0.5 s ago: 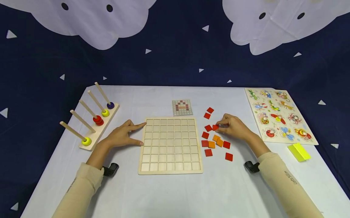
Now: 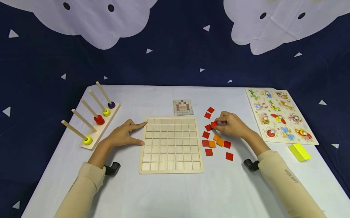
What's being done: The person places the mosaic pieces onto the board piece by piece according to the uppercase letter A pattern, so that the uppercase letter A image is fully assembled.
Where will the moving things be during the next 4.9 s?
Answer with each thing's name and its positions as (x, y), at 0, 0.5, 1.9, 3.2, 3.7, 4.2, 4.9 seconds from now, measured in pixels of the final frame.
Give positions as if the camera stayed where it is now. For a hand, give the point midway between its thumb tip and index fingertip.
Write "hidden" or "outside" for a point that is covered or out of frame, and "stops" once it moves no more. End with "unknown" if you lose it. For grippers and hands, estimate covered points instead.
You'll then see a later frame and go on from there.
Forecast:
red square mosaic tile: (214, 125) (196, 122) (172, 121) stops
right hand: (215, 127) (197, 123) (173, 122) (172, 123) (189, 116) (206, 116) (212, 115)

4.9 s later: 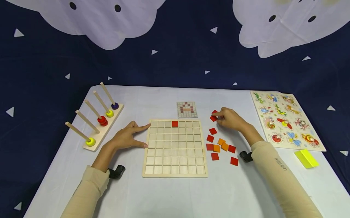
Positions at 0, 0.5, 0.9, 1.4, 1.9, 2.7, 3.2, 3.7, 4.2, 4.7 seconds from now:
red square mosaic tile: (213, 118) (215, 120) (215, 121) (205, 121) (192, 123) (177, 128) (171, 130) (169, 130) stops
right hand: (216, 118) (218, 120) (216, 122) (206, 123) (194, 125) (178, 129) (173, 131) (171, 132) stops

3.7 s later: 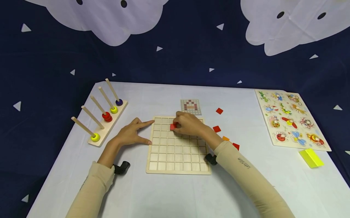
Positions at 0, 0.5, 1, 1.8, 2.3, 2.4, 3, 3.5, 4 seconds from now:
right hand: (175, 129) (173, 130) (172, 130) (197, 122) (209, 118) (210, 118) (218, 114) (222, 111) (221, 112)

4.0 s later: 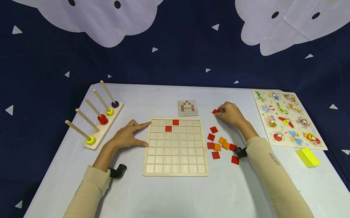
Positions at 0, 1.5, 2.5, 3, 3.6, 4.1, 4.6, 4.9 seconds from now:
red square mosaic tile: (215, 111) (186, 123) (169, 132) (163, 134) stops
right hand: (218, 113) (188, 124) (170, 133) (164, 136) (162, 137) (162, 135) (180, 129) (190, 130)

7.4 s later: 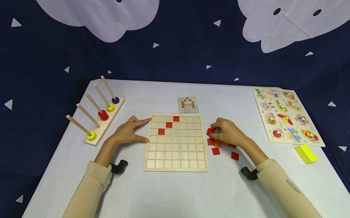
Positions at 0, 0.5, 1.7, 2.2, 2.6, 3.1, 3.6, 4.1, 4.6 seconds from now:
red square mosaic tile: (210, 131) (204, 131) (187, 131) (180, 133) (174, 135) (168, 138) (163, 138) stops
right hand: (211, 133) (205, 134) (188, 133) (181, 136) (175, 138) (169, 140) (164, 141) (163, 141) (161, 140)

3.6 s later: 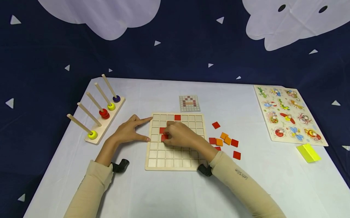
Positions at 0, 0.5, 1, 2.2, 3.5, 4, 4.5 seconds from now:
red square mosaic tile: (216, 125) (216, 125) (216, 125) (216, 125) (214, 124) (203, 127) (196, 131)
right hand: (166, 140) (165, 140) (163, 140) (211, 125) (213, 127) (202, 130) (194, 133)

